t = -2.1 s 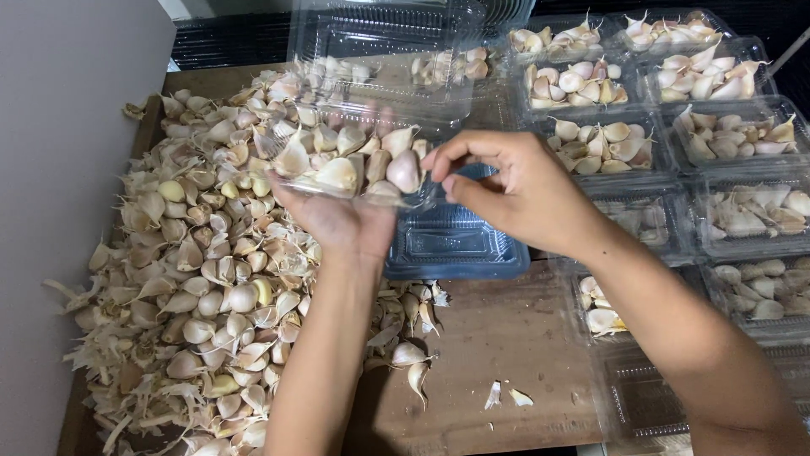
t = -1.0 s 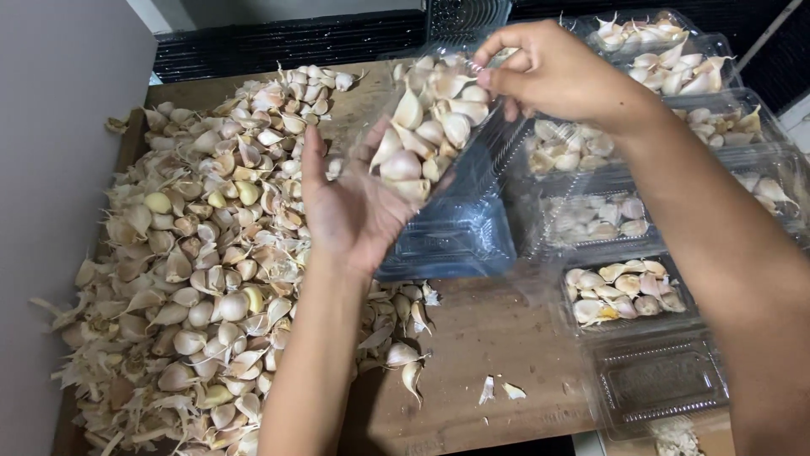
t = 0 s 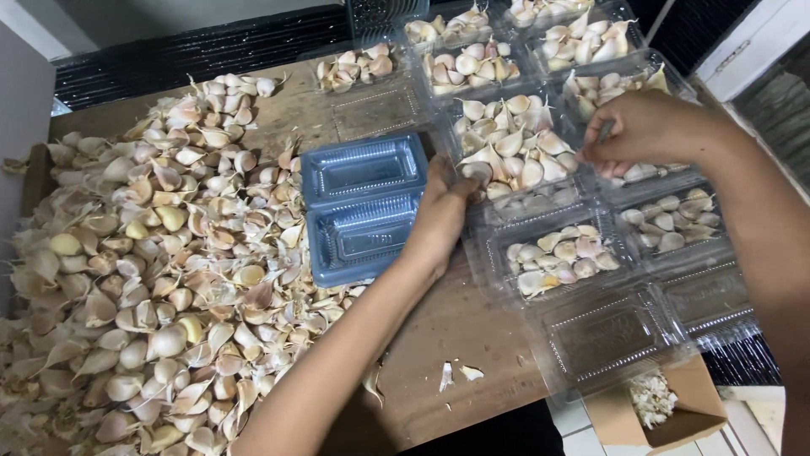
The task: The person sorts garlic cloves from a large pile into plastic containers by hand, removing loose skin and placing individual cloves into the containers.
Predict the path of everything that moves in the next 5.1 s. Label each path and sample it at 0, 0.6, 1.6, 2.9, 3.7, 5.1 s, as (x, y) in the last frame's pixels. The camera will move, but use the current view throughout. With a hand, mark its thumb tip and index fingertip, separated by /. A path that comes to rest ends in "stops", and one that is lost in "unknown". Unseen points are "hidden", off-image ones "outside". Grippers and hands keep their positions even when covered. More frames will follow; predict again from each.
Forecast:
clear plastic clamshell container of garlic cloves: (519, 161) (539, 179) (538, 189) (529, 193) stops
stack of bluish open plastic containers: (370, 203) (370, 203) (370, 203) (380, 211) (388, 248) (385, 247)
left hand: (478, 174)/(463, 150) (523, 188)/(446, 177) (519, 194)/(445, 186) (335, 233)/(319, 189) (353, 259)/(346, 234) (351, 253)/(348, 223)
right hand: (582, 158)/(588, 159) (591, 184)/(588, 124) (592, 170)/(594, 153) (389, 214)/(366, 181) (266, 184)/(268, 148) (212, 185)/(199, 179)

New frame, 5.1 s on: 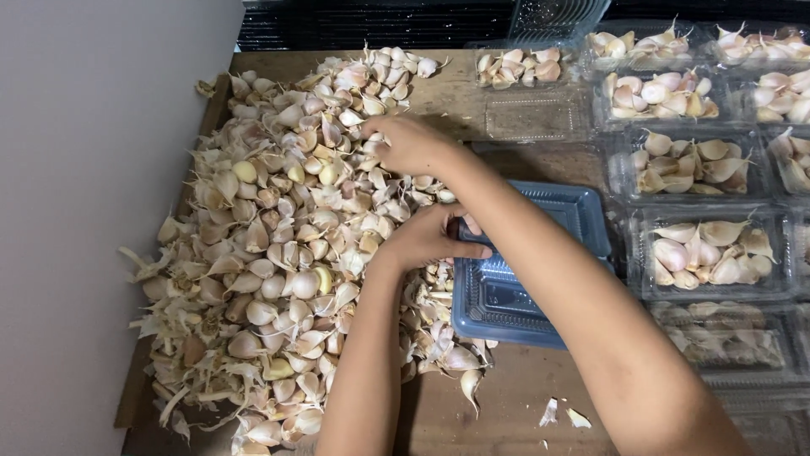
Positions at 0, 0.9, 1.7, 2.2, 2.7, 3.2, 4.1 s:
plump pinkish garlic clove: hidden hidden hidden (354, 171) (387, 143) (490, 204) (524, 227)
slender pale garlic clove: hidden hidden hidden hidden (394, 168) (517, 216) (492, 246)
left hand: (494, 257)/(491, 225) (491, 256)/(487, 224) (487, 259)/(481, 213) (484, 261)/(481, 209) (488, 257)/(480, 236) (494, 257)/(486, 234) (499, 266)/(491, 250)
right hand: (375, 153)/(362, 143) (351, 177)/(354, 167) (340, 185)/(338, 181) (359, 194)/(346, 177) (377, 159)/(368, 152) (493, 200)/(472, 200) (531, 235)/(507, 217)

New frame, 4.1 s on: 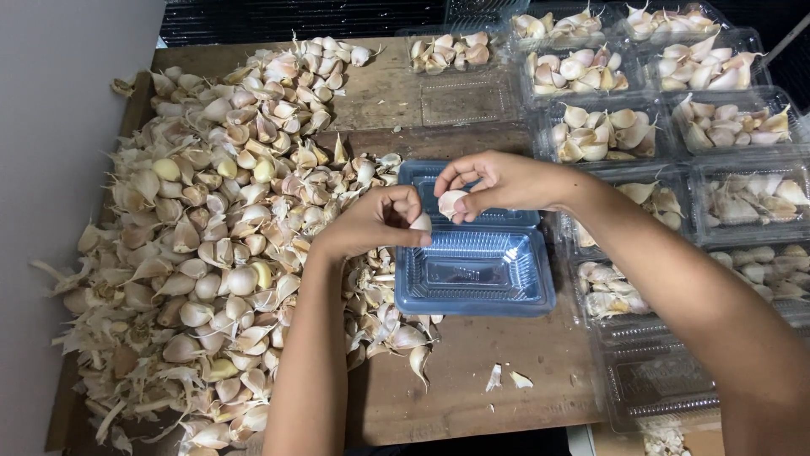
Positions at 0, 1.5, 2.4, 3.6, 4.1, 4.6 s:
plump pinkish garlic clove: (452, 203) (484, 271) stops
slender pale garlic clove: (421, 223) (364, 146) (345, 137) (354, 155) (356, 147) (407, 278)
left hand: (430, 242)/(421, 227) (357, 144)/(366, 133) (352, 146)/(341, 127) (371, 166)/(357, 133) (365, 154)/(356, 135) (444, 231)/(449, 216)
right hand: (457, 209)/(435, 194) (385, 145)/(373, 145) (375, 143)/(363, 147) (365, 150)/(377, 152) (412, 167)/(397, 171) (465, 207)/(472, 217)

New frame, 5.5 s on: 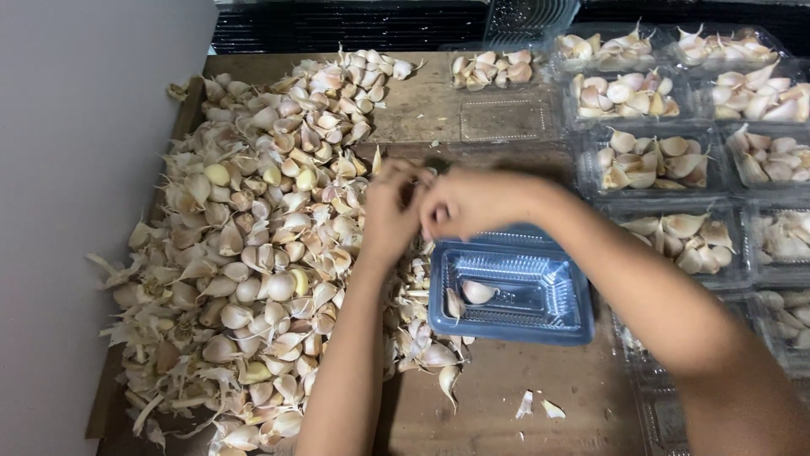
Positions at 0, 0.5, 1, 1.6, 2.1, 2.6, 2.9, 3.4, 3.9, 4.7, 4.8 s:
white pointed garlic clove: hidden hidden hidden hidden hidden hidden hidden hidden hidden (415, 182) (435, 199)
yellowish garlic clove: hidden hidden hidden hidden hidden (377, 151) (376, 140) (373, 156) (371, 153) (422, 152) (454, 172)
left hand: (425, 187)/(431, 181) (383, 235)/(372, 196) (375, 199)/(369, 186) (411, 216)/(397, 201) (422, 213)/(409, 197) (421, 214)/(426, 190) (420, 220)/(423, 192) (415, 222)/(416, 208) (419, 219)/(415, 208) (404, 191)/(421, 164) (427, 218)/(444, 188)
right hand: (435, 237)/(441, 244) (402, 207)/(373, 183) (383, 182)/(363, 164) (403, 171)/(386, 179) (392, 164)/(368, 165) (388, 159)/(385, 150) (379, 146)/(376, 143) (376, 166)/(369, 163) (366, 172)/(359, 162) (427, 148)/(411, 145) (459, 174)/(441, 168)

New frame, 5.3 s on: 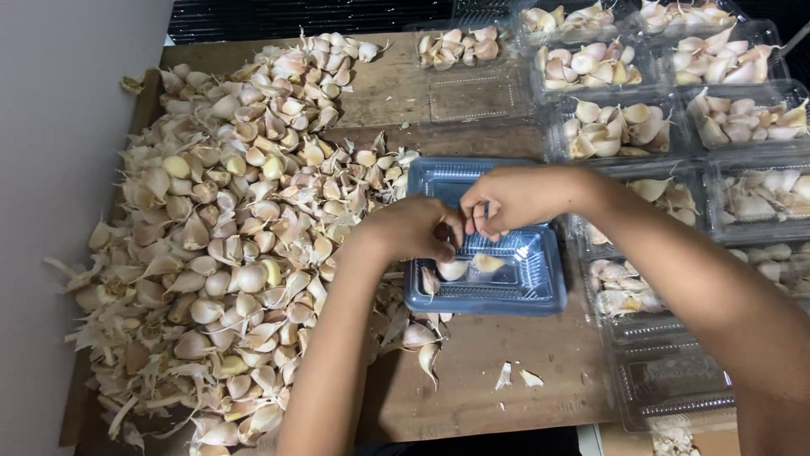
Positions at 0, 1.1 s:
left hand: (449, 263)/(459, 242) (369, 226)/(372, 211)
right hand: (485, 234)/(470, 234) (405, 237)/(399, 238)

